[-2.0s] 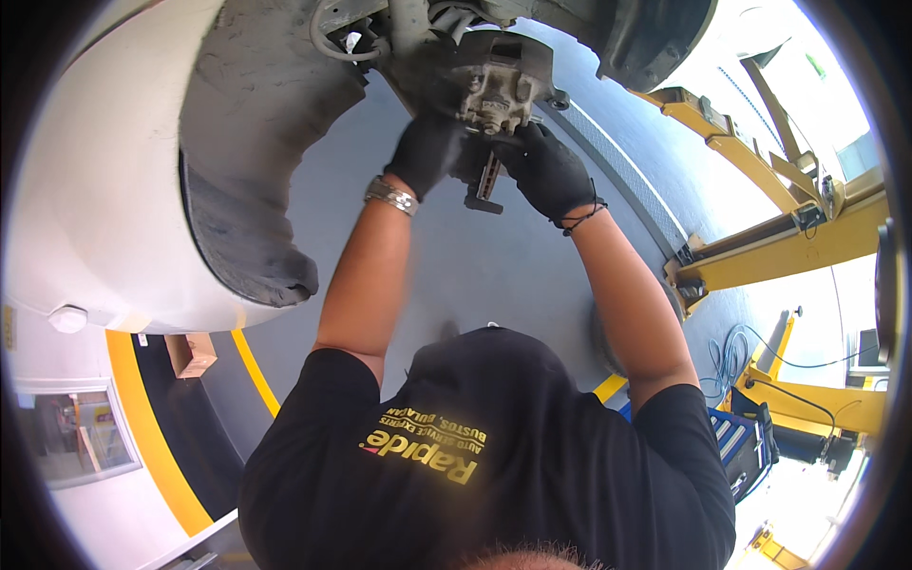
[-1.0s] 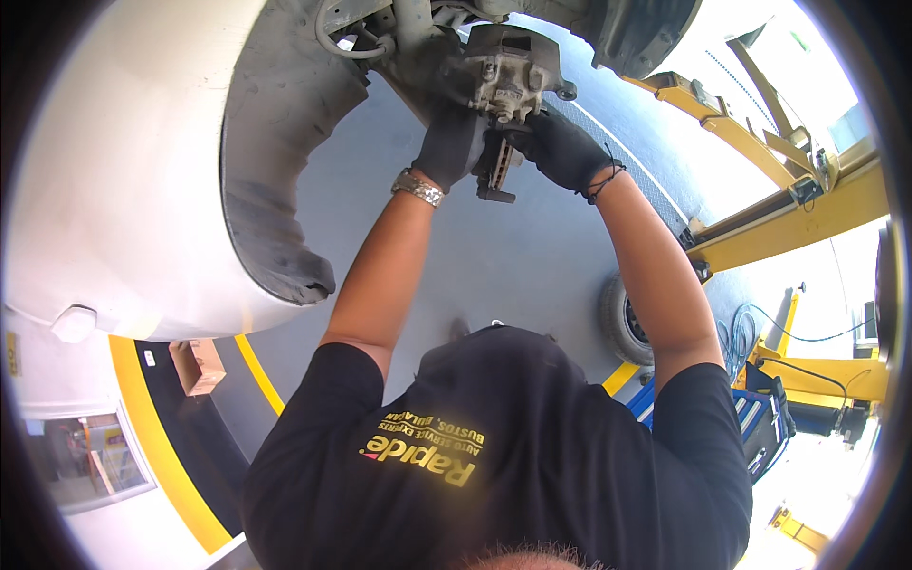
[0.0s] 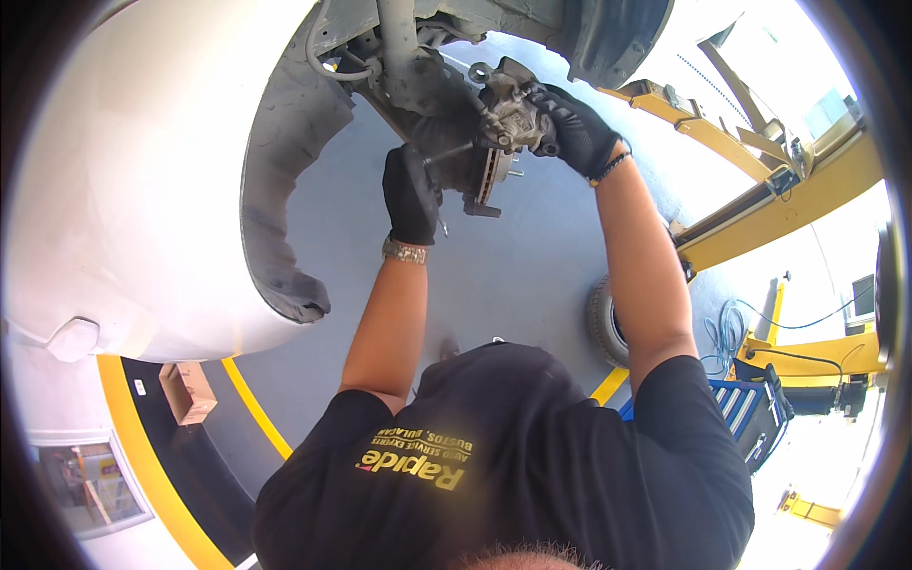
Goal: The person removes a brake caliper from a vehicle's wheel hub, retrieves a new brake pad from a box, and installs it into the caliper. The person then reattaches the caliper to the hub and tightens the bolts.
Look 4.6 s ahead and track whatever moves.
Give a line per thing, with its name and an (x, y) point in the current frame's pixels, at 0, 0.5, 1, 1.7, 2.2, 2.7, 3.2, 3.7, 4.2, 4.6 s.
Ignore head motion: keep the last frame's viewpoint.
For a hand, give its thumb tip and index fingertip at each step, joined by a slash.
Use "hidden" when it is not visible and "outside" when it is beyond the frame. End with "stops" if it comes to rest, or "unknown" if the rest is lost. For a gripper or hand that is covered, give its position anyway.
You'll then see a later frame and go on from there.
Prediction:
grey metal brake caliper: (513, 111) (516, 113) (501, 85) (449, 76) (445, 79) (464, 64) (483, 60) (528, 88) (498, 121) (442, 134)
steel caliper slide pin: (447, 152) (414, 235) (406, 231) (435, 265) (455, 257) (453, 269) (446, 288) (440, 321) (428, 287) (466, 287)
small silver wrench: (440, 222) (415, 294) (423, 290) (471, 317) (484, 320) (480, 326) (475, 342) (477, 369) (437, 348) (436, 334)
left hand: (405, 146)/(422, 163) (383, 229)/(398, 244) (381, 229)/(394, 243) (405, 271)/(427, 281) (423, 263)/(443, 273) (423, 275)/(442, 286) (416, 296)/(434, 303) (411, 329)/(431, 335) (401, 283)/(415, 296) (442, 272)/(452, 259)
right hand: (535, 97)/(521, 90) (536, 104)/(528, 90) (508, 76)/(502, 52) (465, 81)/(443, 48) (473, 74)/(435, 27) (498, 76)/(434, 20) (498, 72)/(457, 19) (547, 104)/(497, 42) (497, 139)/(492, 77) (435, 130)/(450, 89)

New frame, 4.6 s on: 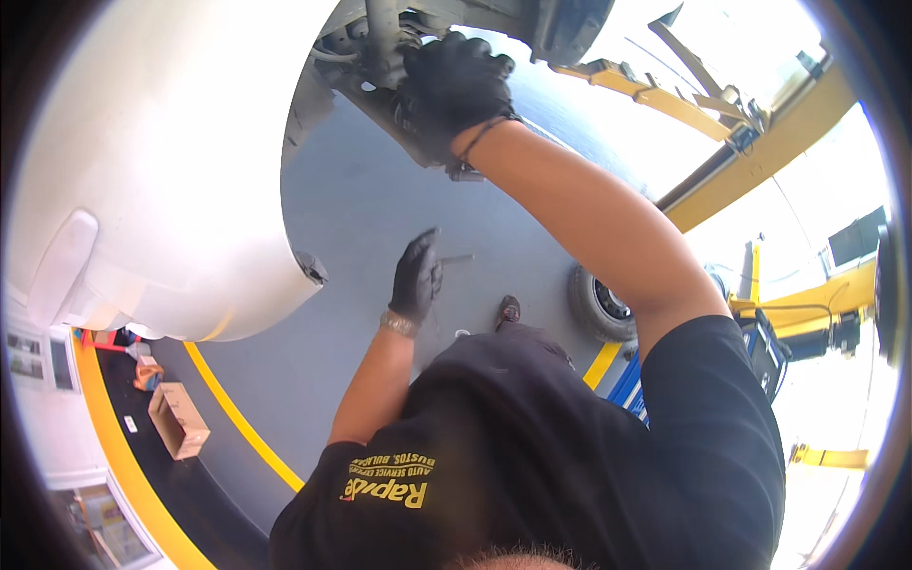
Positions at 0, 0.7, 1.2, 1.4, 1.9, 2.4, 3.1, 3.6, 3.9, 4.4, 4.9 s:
grey metal brake caliper: (425, 107) (438, 113) (413, 176) (402, 179) (399, 165) (411, 154) (422, 137) stops
steel caliper slide pin: (456, 259) hidden hidden hidden (377, 181) hidden hidden (430, 186) (434, 182) (433, 185) (432, 190)
small silver wrench: (432, 309) (452, 230) (396, 229) (380, 232) hidden hidden hidden hidden hidden hidden hidden
dark caliper slide pin: hidden hidden hidden hidden hidden hidden hidden (527, 230) (505, 210) (561, 226) (558, 233)
left hand: (431, 246)/(439, 233) (431, 152)/(438, 152) (388, 163)/(403, 161) (374, 155)/(389, 150) (359, 176)/(365, 159) (399, 164)/(369, 140) (428, 182)/(427, 167) (422, 189)/(423, 189) (430, 187)/(432, 175) (427, 188)/(428, 177) (423, 196)/(423, 182)
right hand: (420, 101)/(431, 65) (446, 105)/(453, 87) (408, 181)/(435, 165) (394, 196)/(416, 177) (425, 238)/(425, 193) (504, 256)/(497, 248) (501, 261)/(494, 256) (515, 226)/(505, 225) (497, 208)/(485, 205) (553, 220)/(543, 219) (548, 227)/(538, 227)

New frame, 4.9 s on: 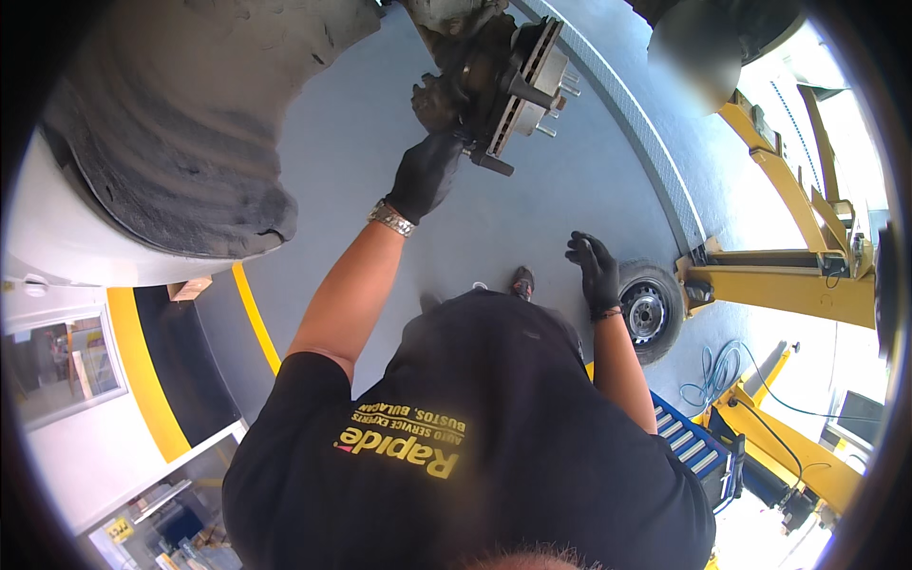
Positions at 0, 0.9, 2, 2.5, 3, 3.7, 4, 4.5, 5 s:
steel caliper slide pin: (466, 151) (463, 67) (483, 75) (482, 77) (469, 73) (465, 78) (463, 80) stops
left hand: (453, 154)/(459, 139) (426, 75)/(436, 54) (467, 60)/(481, 57) (471, 79)/(479, 61) (452, 73)/(462, 55) (471, 82)/(476, 60) (469, 85)/(470, 64) (460, 90)/(461, 68) (454, 91)/(453, 69)
right hand: (583, 242)/(574, 234) (591, 247)/(584, 238) (566, 234)/(561, 225) (578, 251)/(573, 243) (599, 262)/(595, 253) (544, 241)/(543, 231) (537, 249)/(535, 239) (565, 226)/(562, 219) (578, 228)/(575, 220)

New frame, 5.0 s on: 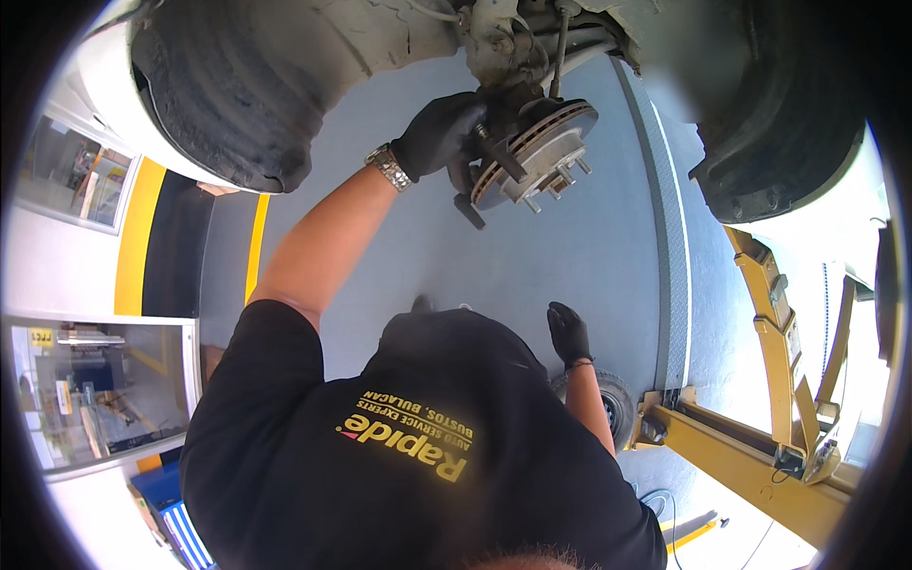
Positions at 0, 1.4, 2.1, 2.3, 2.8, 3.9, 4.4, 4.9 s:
steel caliper slide pin: (482, 131) hidden (486, 132) (477, 121) (468, 117) (498, 138) (468, 110) (442, 88)
left hand: (476, 137)/(483, 118) (493, 135)/(497, 124) (486, 136)/(485, 121) (459, 115)/(456, 105) (445, 107)/(446, 98) (498, 132)/(511, 120) (501, 149)/(516, 126) (437, 96)/(434, 91)
right hand: (550, 312)/(553, 305) (539, 309)/(541, 301) (541, 317)/(544, 312) (540, 324)/(542, 319) (522, 328)/(525, 322) (573, 188)/(588, 158) (536, 139)/(536, 106) (536, 148)/(526, 123)

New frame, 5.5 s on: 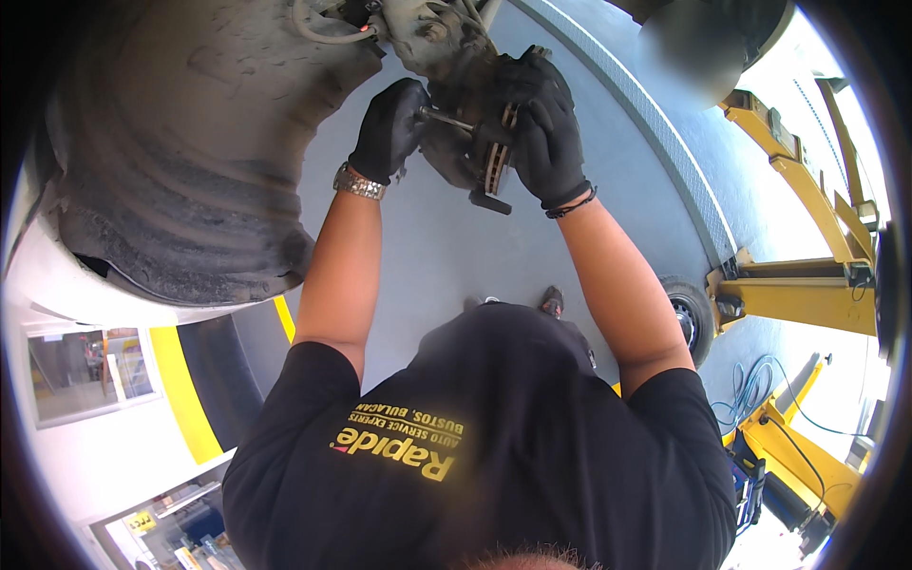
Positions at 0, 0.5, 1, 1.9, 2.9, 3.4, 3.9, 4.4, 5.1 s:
steel caliper slide pin: (447, 120) (451, 120) (460, 122) hidden hidden hidden hidden (450, 100) (467, 117)
small silver wrench: (400, 171) (393, 193) (431, 190) (387, 175) (373, 127) (369, 132) (363, 138) hidden hidden
left hand: (427, 112)/(420, 106) (427, 94)/(425, 125) (453, 85)/(474, 116) (404, 96)/(415, 94) (387, 41)/(392, 44) (388, 33)/(388, 40) (380, 43)/(389, 58) (422, 90)/(422, 90) (439, 106)/(434, 90)
right hand: (527, 111)/(500, 93) (527, 112)/(501, 93) (526, 112)/(501, 88) (493, 126)/(493, 99) outside outside (695, 534)/(736, 555) (585, 371)/(591, 345) (552, 95)/(537, 67)

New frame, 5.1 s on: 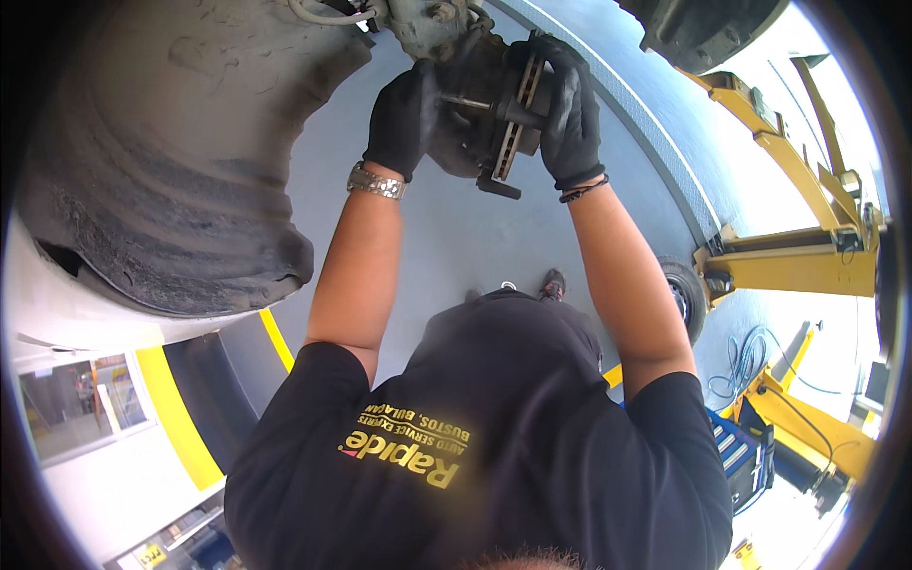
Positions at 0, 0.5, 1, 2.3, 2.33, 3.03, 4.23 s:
steel caliper slide pin: (466, 101) (464, 106) hidden (433, 127) (433, 126) hidden hidden
left hand: (436, 91)/(431, 75) (442, 63)/(469, 97) (463, 116)/(464, 85) (402, 114)/(400, 108) (406, 117)/(405, 111) (474, 117)/(478, 96) (465, 118)/(469, 89)
right hand: (563, 74)/(544, 47) (548, 68)/(524, 49) (541, 60)/(514, 52) (497, 103)/(512, 72) (491, 108)/(517, 69) (516, 75)/(505, 58) (510, 88)/(515, 66)

